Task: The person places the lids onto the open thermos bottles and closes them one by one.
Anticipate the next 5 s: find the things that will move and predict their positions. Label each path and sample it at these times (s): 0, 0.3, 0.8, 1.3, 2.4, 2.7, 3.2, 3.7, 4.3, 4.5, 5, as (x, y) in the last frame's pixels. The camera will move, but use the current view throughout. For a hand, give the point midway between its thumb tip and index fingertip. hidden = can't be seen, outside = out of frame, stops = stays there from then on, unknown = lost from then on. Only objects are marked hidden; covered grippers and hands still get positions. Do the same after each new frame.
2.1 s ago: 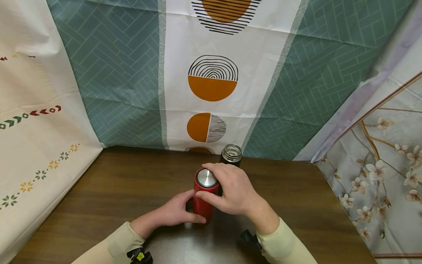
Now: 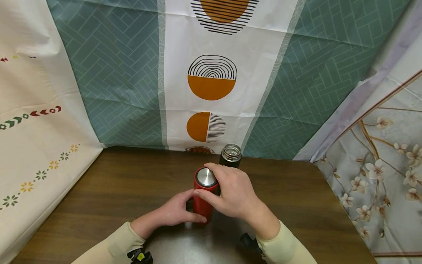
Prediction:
red thermos bottle: (202, 208) (203, 207) (203, 208) (203, 208) (188, 192) (188, 189) (182, 181) (180, 176) stops
red lid with silver top: (206, 178) (206, 178) (206, 180) (206, 180) (193, 165) (191, 162) (184, 156) (182, 151) (181, 149) stops
left hand: (205, 205) (205, 205) (205, 205) (205, 205) (191, 194) (189, 190) (184, 183) (183, 177) stops
right hand: (198, 180) (198, 179) (198, 180) (198, 180) (185, 166) (183, 164) (176, 158) (173, 153) (174, 150) stops

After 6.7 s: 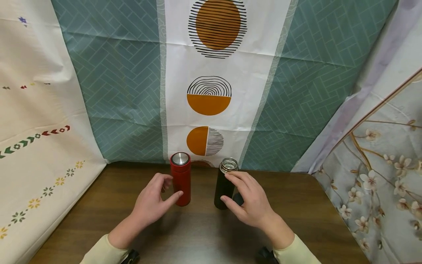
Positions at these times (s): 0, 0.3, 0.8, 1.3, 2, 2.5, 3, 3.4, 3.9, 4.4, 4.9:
left hand: (175, 188) (182, 194) (195, 197) (207, 191) (217, 183) (221, 183) (223, 186) (223, 189) stops
right hand: (222, 186) (230, 186) (234, 185) (232, 190) (233, 198) (233, 201) stops

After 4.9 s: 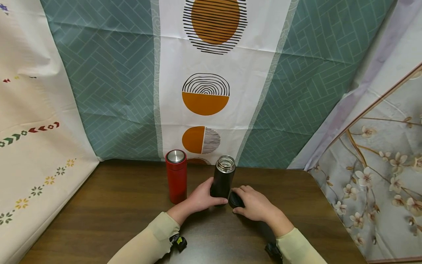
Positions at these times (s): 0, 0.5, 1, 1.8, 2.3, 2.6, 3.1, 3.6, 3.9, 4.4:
black thermos bottle: (222, 183) (222, 183) (222, 183) (214, 204) (210, 213) (209, 217) (210, 220) (211, 222) (211, 222) (211, 219)
black thermos lid: (236, 199) (236, 199) (236, 200) (235, 196) (235, 194) (239, 192) (236, 194) (228, 194) (225, 194) (223, 192)
left hand: (221, 190) (221, 192) (218, 198) (215, 210) (211, 218) (210, 222) stops
right hand: (231, 201) (231, 201) (231, 201) (229, 198) (228, 195) (231, 193) (228, 194) (218, 194) (216, 195) (213, 193)

